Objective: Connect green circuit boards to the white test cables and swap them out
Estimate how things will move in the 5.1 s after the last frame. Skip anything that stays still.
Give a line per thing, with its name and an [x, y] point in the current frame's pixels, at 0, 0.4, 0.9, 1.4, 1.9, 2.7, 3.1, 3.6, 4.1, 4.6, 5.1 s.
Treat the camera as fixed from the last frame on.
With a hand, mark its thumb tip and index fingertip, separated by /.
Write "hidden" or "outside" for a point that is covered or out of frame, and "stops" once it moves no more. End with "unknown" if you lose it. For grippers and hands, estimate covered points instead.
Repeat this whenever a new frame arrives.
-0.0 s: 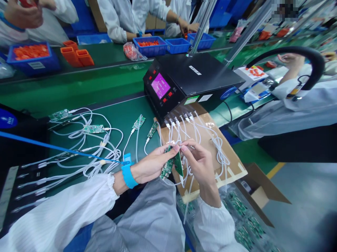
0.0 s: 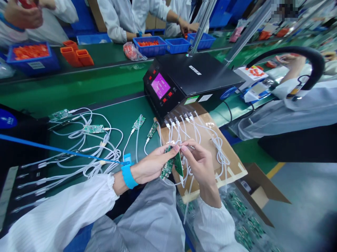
green circuit board: [179, 164] [178, 164] [177, 160] [179, 160] [179, 158] [167, 144] [166, 145] [166, 142] stops
green circuit board: [167, 169] [167, 169] [167, 167] [170, 169] [172, 168] [152, 158] [150, 158] [159, 158] [171, 159] [170, 158] [171, 161]
white test cable: [184, 182] [183, 182] [183, 174] [184, 175] [190, 156] [180, 150] [177, 149] [183, 141] stops
left hand: [181, 145]/[182, 149] [182, 145]/[184, 149] [181, 145]/[185, 148] [187, 144]/[187, 148] [183, 141]/[180, 148] [154, 135]/[159, 136] [152, 137]/[156, 138] [161, 138]/[163, 136] [178, 138]/[177, 138] [177, 137]/[176, 140] [174, 142]/[172, 140]
right hand: [182, 147]/[180, 147] [182, 147]/[180, 147] [184, 147]/[183, 146] [188, 151]/[189, 145] [177, 179]/[176, 182] [169, 164]/[169, 170] [167, 166]/[169, 167] [171, 182]/[169, 180] [176, 178]/[176, 179] stops

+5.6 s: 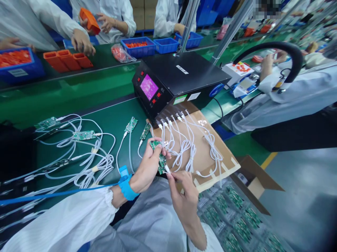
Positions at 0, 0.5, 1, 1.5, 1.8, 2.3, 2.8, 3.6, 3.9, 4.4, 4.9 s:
green circuit board: [162, 163] [167, 156] [171, 154] [175, 160] [177, 161] [180, 166] [184, 173] [184, 171] [184, 172] stops
green circuit board: hidden hidden [153, 149] [161, 151] [164, 150] [162, 169] [173, 162] stops
white test cable: [184, 146] [185, 146] [186, 146] [189, 147] [189, 146] [190, 150] [197, 148] [196, 145] stops
left hand: [163, 144]/[162, 140] [165, 139]/[164, 139] [170, 142]/[163, 145] [176, 146]/[172, 142] [181, 144]/[180, 142] [182, 143]/[184, 148] [196, 153]/[189, 158] [194, 153]/[189, 159] [195, 154]/[189, 158] [196, 159]/[188, 160] [199, 157]/[191, 160]
right hand: [170, 175]/[169, 176] [175, 176]/[175, 178] [178, 175]/[179, 176] [186, 194]/[182, 188] [193, 202]/[181, 196] [205, 191]/[200, 187] [194, 166]/[193, 160] [194, 162]/[192, 159] [195, 161]/[192, 160] [192, 161]/[188, 161] [192, 163]/[190, 161]

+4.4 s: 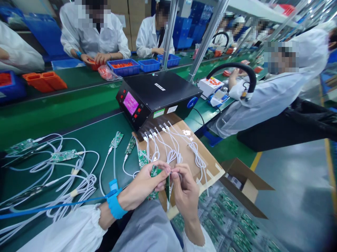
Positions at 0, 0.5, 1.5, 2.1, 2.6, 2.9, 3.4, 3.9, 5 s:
green circuit board: [169, 186] [170, 186] [168, 190] [156, 196] [159, 194] [159, 194] [164, 199] stops
green circuit board: [155, 174] [156, 174] [155, 176] [147, 168] [147, 169] [148, 169] [166, 171] [186, 159] [184, 157]
white test cable: [172, 156] [172, 156] [174, 157] [173, 156] [173, 156] [173, 156] [197, 187] stops
white test cable: [180, 157] [180, 157] [180, 157] [180, 157] [180, 157] [180, 157] [187, 167] [198, 176] [198, 172]
left hand: [174, 170]/[170, 171] [176, 168]/[172, 171] [174, 179]/[173, 178] [165, 165]/[163, 166] [168, 164]/[166, 165] [168, 165]/[165, 167] [173, 151]/[177, 151] [185, 142]/[187, 142] [181, 143]/[184, 142]
right hand: [174, 172]/[170, 173] [175, 174]/[172, 173] [174, 210]/[172, 200] [167, 211]/[164, 202] [170, 209]/[165, 202] [168, 212]/[169, 200] [190, 187]/[187, 183] [194, 179]/[192, 177] [194, 174]/[191, 173]

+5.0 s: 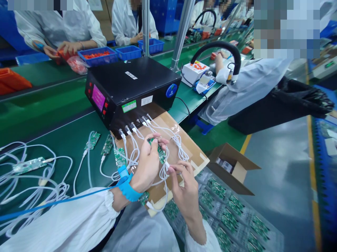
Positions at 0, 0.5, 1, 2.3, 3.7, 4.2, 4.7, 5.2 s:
green circuit board: [160, 153] [161, 151] [164, 150] [175, 160] [179, 160] stops
white test cable: [165, 171] [163, 171] [164, 169] [182, 167] [180, 170] [182, 167] [184, 165] [184, 168]
left hand: [156, 139]/[159, 137] [160, 139]/[165, 138] [164, 134]/[164, 128] [180, 142]/[183, 141] [183, 140]/[182, 141] [183, 140]/[184, 140] stops
right hand: [171, 169]/[168, 169] [172, 169]/[170, 170] [171, 168]/[169, 169] [190, 149]/[188, 144] [185, 146]/[183, 142] [189, 150]/[188, 147] [188, 148]/[186, 148] [187, 147]/[184, 147]

